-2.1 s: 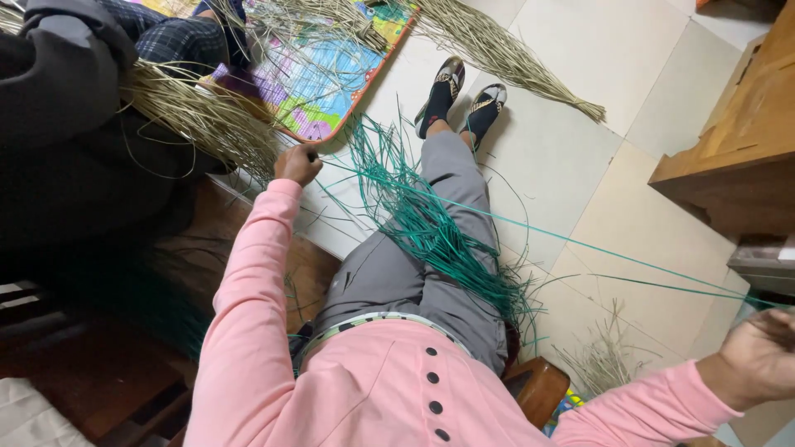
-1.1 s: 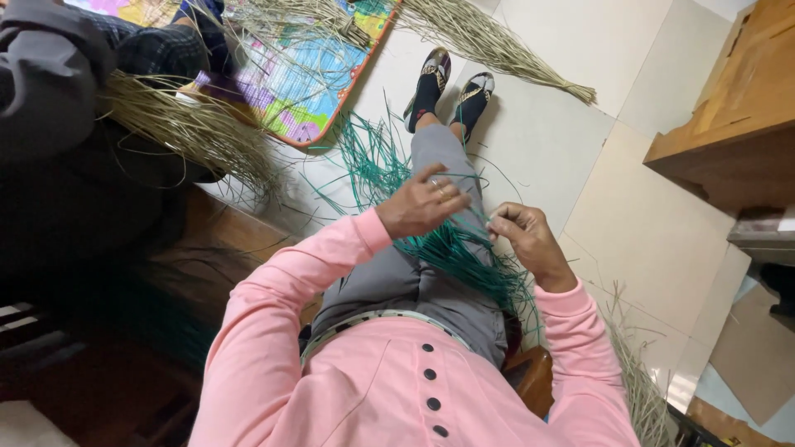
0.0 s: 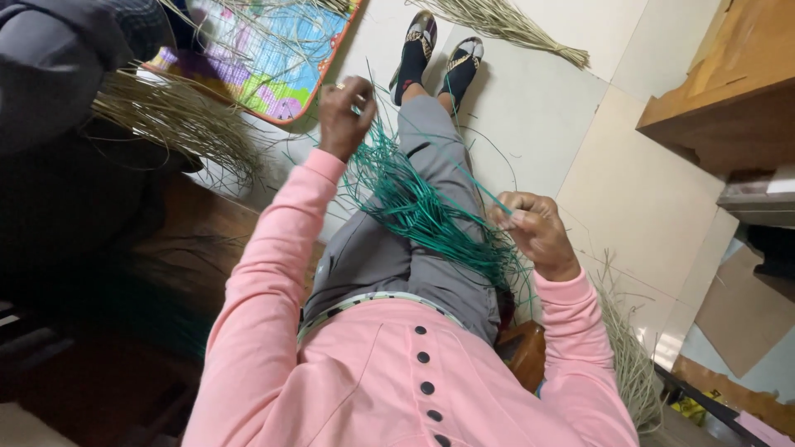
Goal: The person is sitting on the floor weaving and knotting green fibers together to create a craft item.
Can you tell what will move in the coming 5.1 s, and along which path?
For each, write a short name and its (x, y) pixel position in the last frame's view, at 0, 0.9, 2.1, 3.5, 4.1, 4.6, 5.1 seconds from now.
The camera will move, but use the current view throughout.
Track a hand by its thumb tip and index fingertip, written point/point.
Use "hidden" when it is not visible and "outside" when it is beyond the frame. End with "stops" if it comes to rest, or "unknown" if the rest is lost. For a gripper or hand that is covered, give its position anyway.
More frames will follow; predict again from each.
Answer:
long green fiber strand: (470, 176) (522, 214) (491, 164) (509, 161) (420, 190) (425, 193) (425, 196)
left hand: (369, 98)/(370, 97) (206, 113)/(212, 106) (387, 94)/(401, 104) unknown
right hand: (516, 216)/(515, 228) (707, 258)/(700, 259) (594, 240)/(592, 234) (601, 209)/(608, 203) (433, 199)/(435, 201) (436, 197)/(441, 197) (438, 198)/(444, 199)

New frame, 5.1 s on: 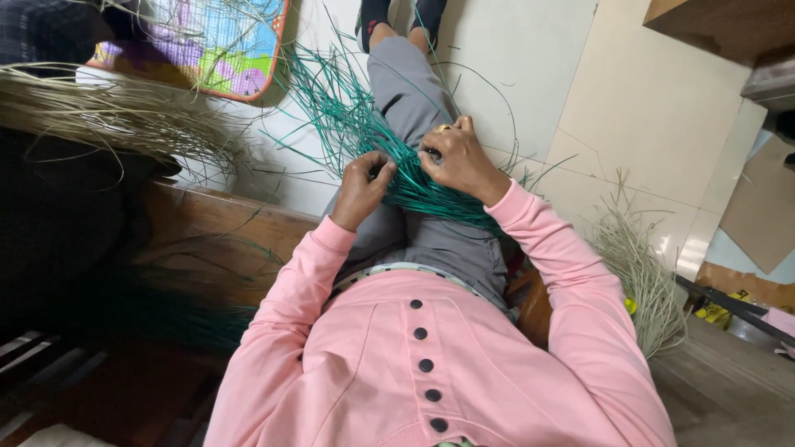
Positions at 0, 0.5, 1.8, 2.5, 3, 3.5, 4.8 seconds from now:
long green fiber strand: (407, 156) (439, 141) (402, 169) (428, 165) (428, 154) (408, 177) (414, 166)
right hand: (422, 156)/(428, 156) (484, 114)/(482, 114) (402, 164)/(408, 161) (397, 175)/(401, 132) (400, 165)/(412, 162) (418, 171)/(410, 173) (412, 164)/(414, 165)

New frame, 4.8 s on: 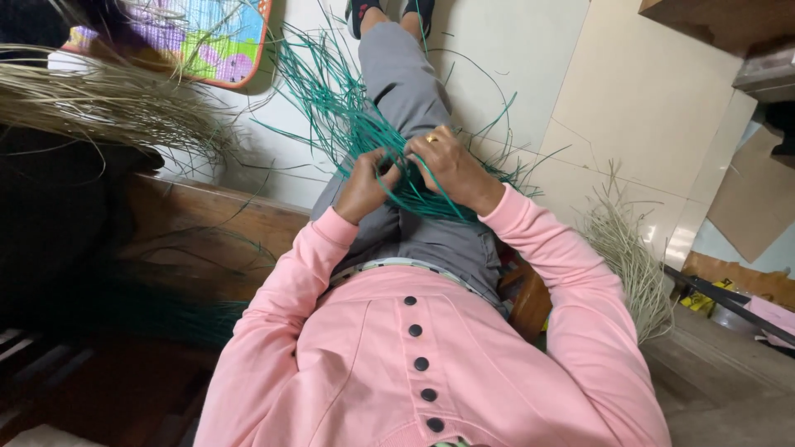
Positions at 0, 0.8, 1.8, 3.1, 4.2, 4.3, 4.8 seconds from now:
long green fiber strand: (410, 159) (402, 167) (408, 170) (407, 178) stops
right hand: (408, 156)/(411, 157) (419, 172)/(428, 162) (407, 176)/(408, 165) (407, 206)/(414, 202) (402, 209)/(408, 200) (402, 209)/(409, 197) (402, 209)/(406, 189)

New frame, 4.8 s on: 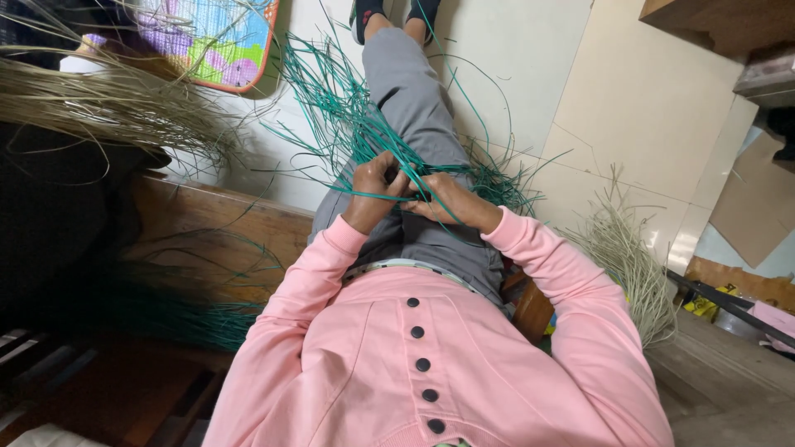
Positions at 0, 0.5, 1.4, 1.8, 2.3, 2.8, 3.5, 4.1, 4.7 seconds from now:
long green fiber strand: (407, 176) (407, 176) (409, 176) (401, 150) (367, 183) (404, 179) (453, 193) hidden hidden
left hand: (405, 172)/(398, 174) (405, 172)/(399, 173) (406, 172)/(399, 174) (383, 126)/(384, 127) (329, 99)/(322, 95) (403, 169)/(397, 178) (394, 164)/(382, 178) (281, 217)/(277, 215) (244, 281)/(237, 290)
right hand: (403, 209)/(407, 189) (403, 210)/(408, 191) (405, 210)/(409, 189) (403, 202)/(416, 204) (401, 201)/(413, 207) (402, 202)/(411, 207) (525, 199)/(525, 203) (539, 179)/(544, 185) (513, 110)/(510, 112)

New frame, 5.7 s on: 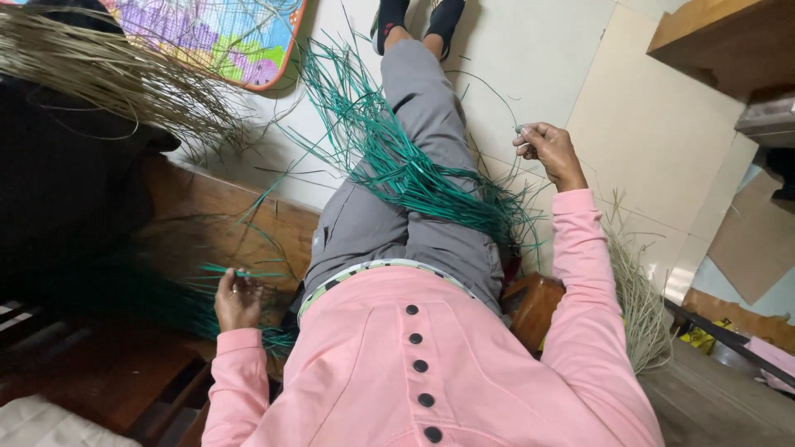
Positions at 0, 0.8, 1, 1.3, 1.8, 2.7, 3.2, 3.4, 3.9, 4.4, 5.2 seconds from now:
long green fiber strand: (234, 272) (207, 272) (225, 261) (262, 260) (292, 230) (262, 228) (439, 178) (410, 202) (424, 196) (446, 171) (425, 151)
left hand: (231, 269)/(234, 272) (293, 279)/(286, 279) (357, 272)/(349, 262) (471, 267)/(479, 260) (445, 202)/(446, 202) (415, 181)/(419, 179) (384, 209)/(385, 215) (406, 205)/(410, 206) (421, 197)/(417, 209) (394, 209)/(392, 227) (236, 175)/(249, 176)
right hand: (524, 128)/(520, 129) (522, 123)/(519, 123) (517, 115)/(501, 122) (475, 175)/(410, 212) (441, 229)/(435, 220) (437, 184)/(435, 204) (625, 112)/(610, 100) (437, 192)/(432, 177) (433, 181)/(432, 184) (526, 116)/(526, 119) (605, 143)/(601, 142)

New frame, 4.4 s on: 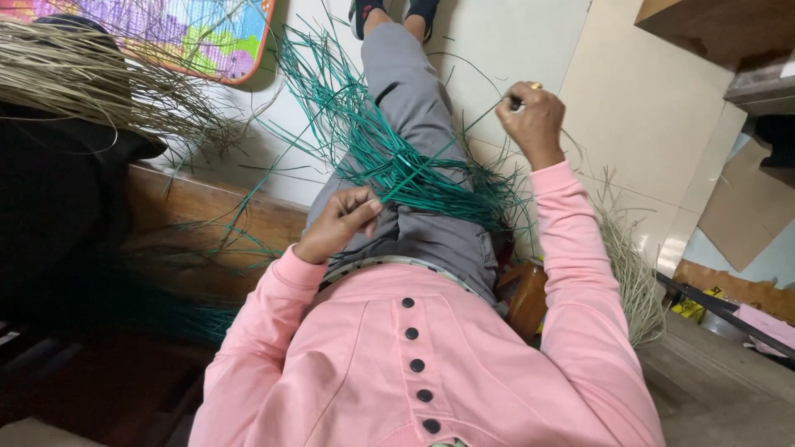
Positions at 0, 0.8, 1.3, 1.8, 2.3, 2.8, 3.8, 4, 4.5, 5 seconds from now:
long green fiber strand: (429, 160) (406, 142) (422, 154) (429, 134) (443, 124) (460, 131) (436, 133) (473, 126) (501, 136) (504, 141)
left hand: (377, 202)/(376, 220) (210, 175)/(223, 175) (415, 164)/(421, 166) (332, 158)/(329, 159) (255, 158)/(259, 160) (172, 159)/(170, 162) (381, 150)/(379, 170) (374, 152)/(371, 171) (355, 155)/(353, 171) (341, 157)/(339, 170)
right hand: (506, 101)/(507, 104) (587, 125)/(583, 124) (423, 157)/(423, 156) (525, 108)/(521, 119) (652, 91)/(648, 92) (770, 112)/(764, 110) (506, 116)/(492, 109) (594, 92)/(591, 87) (679, 118)/(674, 107) (690, 132)/(679, 130)

